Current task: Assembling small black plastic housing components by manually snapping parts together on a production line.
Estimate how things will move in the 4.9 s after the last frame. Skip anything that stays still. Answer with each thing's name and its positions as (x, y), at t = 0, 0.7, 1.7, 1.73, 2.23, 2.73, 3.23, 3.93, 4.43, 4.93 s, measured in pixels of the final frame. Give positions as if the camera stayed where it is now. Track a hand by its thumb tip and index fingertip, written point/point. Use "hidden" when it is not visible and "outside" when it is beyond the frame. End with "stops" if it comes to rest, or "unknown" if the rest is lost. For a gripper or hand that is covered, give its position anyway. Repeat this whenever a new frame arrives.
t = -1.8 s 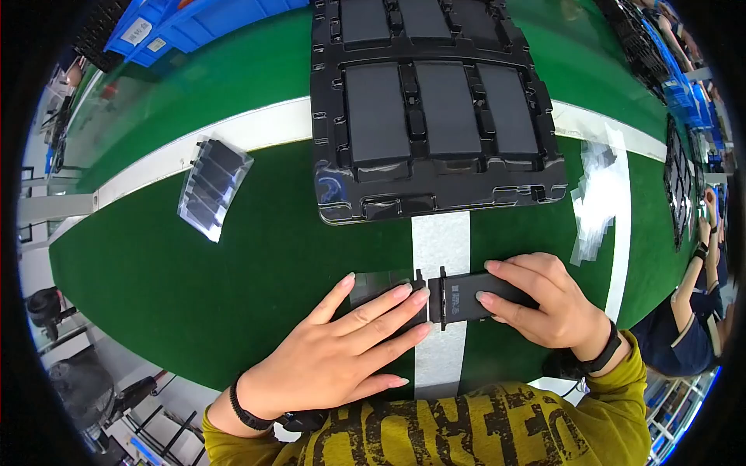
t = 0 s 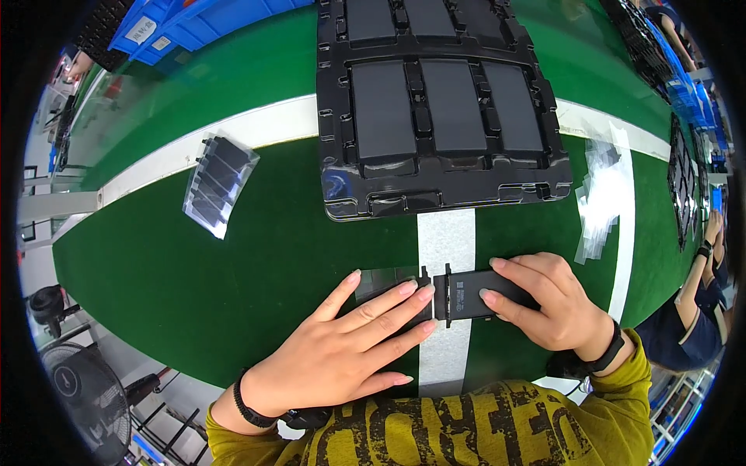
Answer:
black rectangular phone battery: (492, 294) (494, 285) (618, 362) (613, 383) (606, 432) hidden hidden hidden hidden hidden
clear sheet with black stickers: hidden (396, 278) (425, 290) stops
right hand: (507, 311)/(493, 290) (505, 308)/(492, 285) (627, 369)/(556, 336) (625, 379)/(555, 350) (645, 388)/outside outside unknown

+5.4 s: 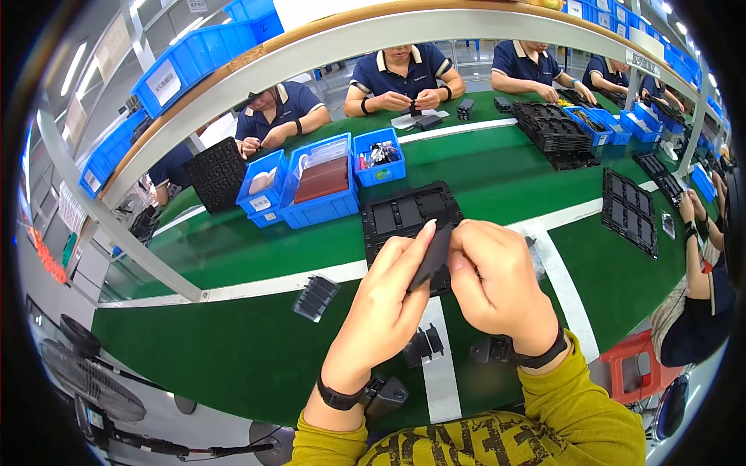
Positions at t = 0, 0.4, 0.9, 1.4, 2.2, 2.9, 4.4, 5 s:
black rectangular phone battery: (432, 257) (416, 242) (420, 243) (433, 258) (402, 272) (402, 288) (406, 286) (414, 275)
left hand: (425, 280)/(434, 222) (407, 271)/(376, 203) (401, 274)/(379, 202) (416, 292)/(417, 217) (414, 317)/(425, 215) (402, 303)/(388, 227) (406, 304)/(404, 243) (385, 283)/(340, 208)
right hand: (451, 257)/(458, 255) (440, 279)/(449, 268) (449, 265)/(452, 264) (451, 279)/(462, 277) (411, 278)/(411, 280) (408, 290)/(421, 293) (414, 283)/(419, 288) (415, 277)/(430, 283)

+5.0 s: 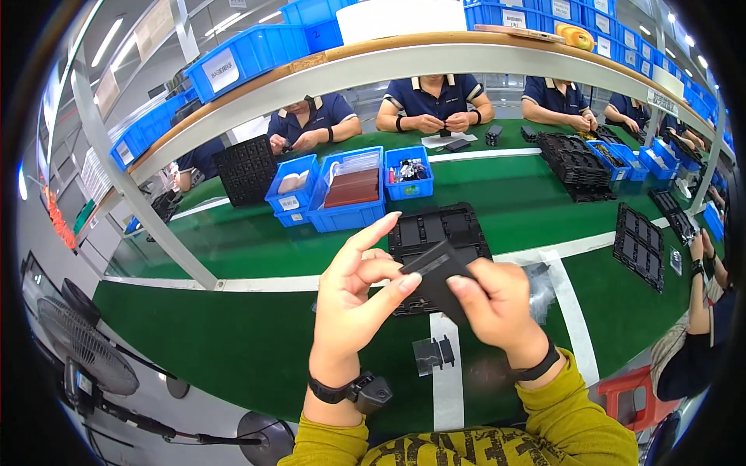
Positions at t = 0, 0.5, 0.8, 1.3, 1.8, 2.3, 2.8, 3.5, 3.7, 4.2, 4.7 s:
black rectangular phone battery: (445, 283) (437, 308) (400, 284) (399, 281) (460, 209) (461, 221) stops
black rectangular phone battery: hidden hidden hidden hidden hidden hidden hidden (654, 238) (654, 238) (653, 288) (637, 322)
black plastic battery tray: (639, 246) (639, 246) (639, 246) (639, 246) (639, 246) (639, 246) (639, 246) (639, 246) (642, 245) (634, 273) (620, 297)
left hand: (418, 288)/(384, 215) (431, 294)/(401, 226) (396, 265)/(346, 215) (423, 271)/(432, 236) (395, 297)/(391, 283) (412, 313)/(400, 289) (407, 319)/(396, 289) (399, 319)/(392, 291) stops
right hand: (446, 285)/(458, 292) (432, 296)/(393, 316) (424, 310)/(422, 292) (424, 305)/(422, 293) (466, 212)/(470, 214) (471, 219)/(476, 218) (477, 235)/(480, 222) (614, 266)/(621, 260) (638, 278)/(653, 275) (581, 310)/(606, 293) (653, 300)/(676, 301)

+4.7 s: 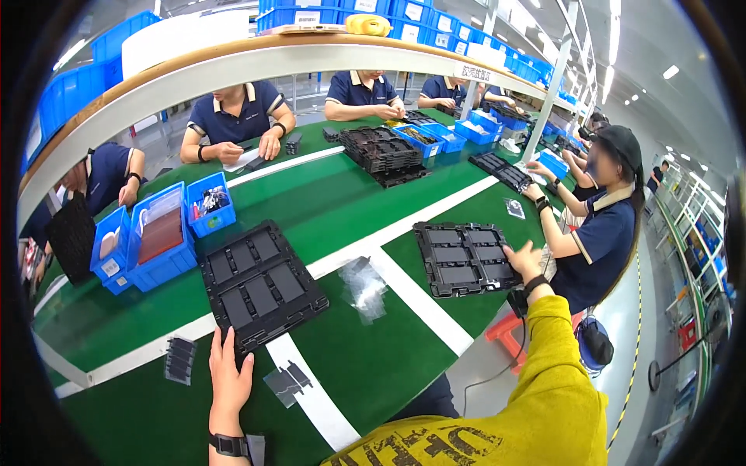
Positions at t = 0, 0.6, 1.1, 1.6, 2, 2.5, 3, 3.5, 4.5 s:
black rectangular phone battery: (495, 273) (526, 299) (444, 261) (252, 292) (230, 309) stops
clear sheet with black stickers: (288, 383) (288, 383) (288, 383) (288, 383) (288, 383) (288, 383) (292, 378) (280, 365) (269, 359)
black plastic battery tray: (466, 259) (508, 282) (430, 244) (268, 270) (255, 279) (258, 283) stops
clear backing film strip: hidden hidden hidden hidden hidden hidden (307, 369) (302, 357) (338, 328)
left hand: (247, 360)/(228, 329) (258, 355)/(237, 327) (259, 351)/(236, 323) (272, 355)/(237, 322) (268, 354)/(241, 323) (259, 357)/(233, 328) (315, 395)/(293, 356) (299, 378)/(255, 330) (267, 362)/(244, 335)
right hand: (504, 249)/(532, 241) (554, 286)/(546, 288) (496, 258)/(487, 249) (297, 281)/(300, 261) (292, 313)/(285, 331) unknown

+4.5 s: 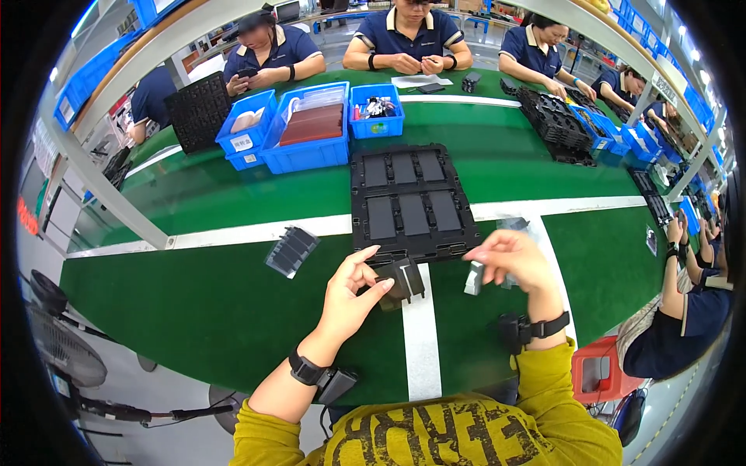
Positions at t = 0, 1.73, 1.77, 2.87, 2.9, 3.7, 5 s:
black rectangular phone battery: (380, 217) (397, 206) (405, 207) (428, 294) (427, 293) (413, 308) (421, 297)
clear sheet with black stickers: (399, 282) (393, 315) stops
left hand: (389, 284)/(377, 248) (402, 303)/(375, 278) (400, 303)/(374, 280) (394, 259)/(443, 264) (394, 259)/(441, 262) (391, 295)/(415, 278) (414, 300)/(414, 257)
right hand: (481, 253)/(482, 253) (417, 209)/(424, 203) (423, 220)/(430, 209) (430, 307)/(417, 312) (430, 306)/(417, 311) (429, 322)/(423, 329) (452, 291)/(447, 249)

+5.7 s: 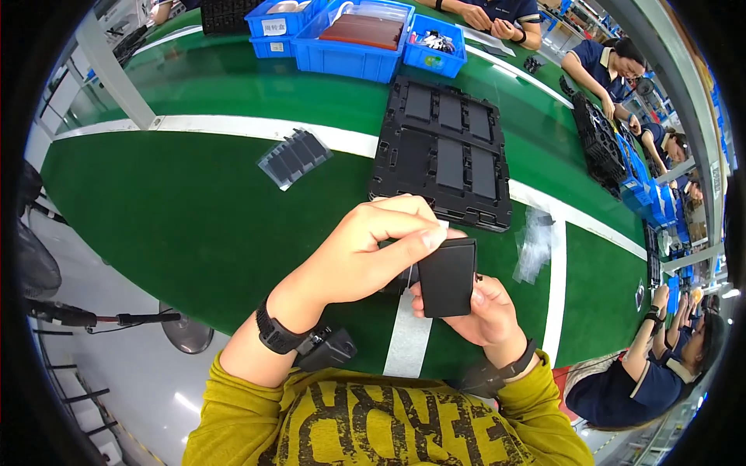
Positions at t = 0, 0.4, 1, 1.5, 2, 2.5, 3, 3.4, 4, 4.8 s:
black rectangular phone battery: (448, 277) (447, 282) (453, 271) (480, 258) (466, 273) (451, 293) stops
left hand: (437, 241)/(460, 229) (433, 246)/(425, 259) (435, 239)/(467, 227) (393, 267)/(410, 252) (372, 321)/(402, 287) (373, 341)/(404, 302) unknown
right hand: (483, 293)/(429, 274) (480, 297)/(426, 283) (487, 281)/(438, 271) (506, 273)/(464, 254) (469, 298)/(462, 269) (462, 309)/(449, 289) unknown

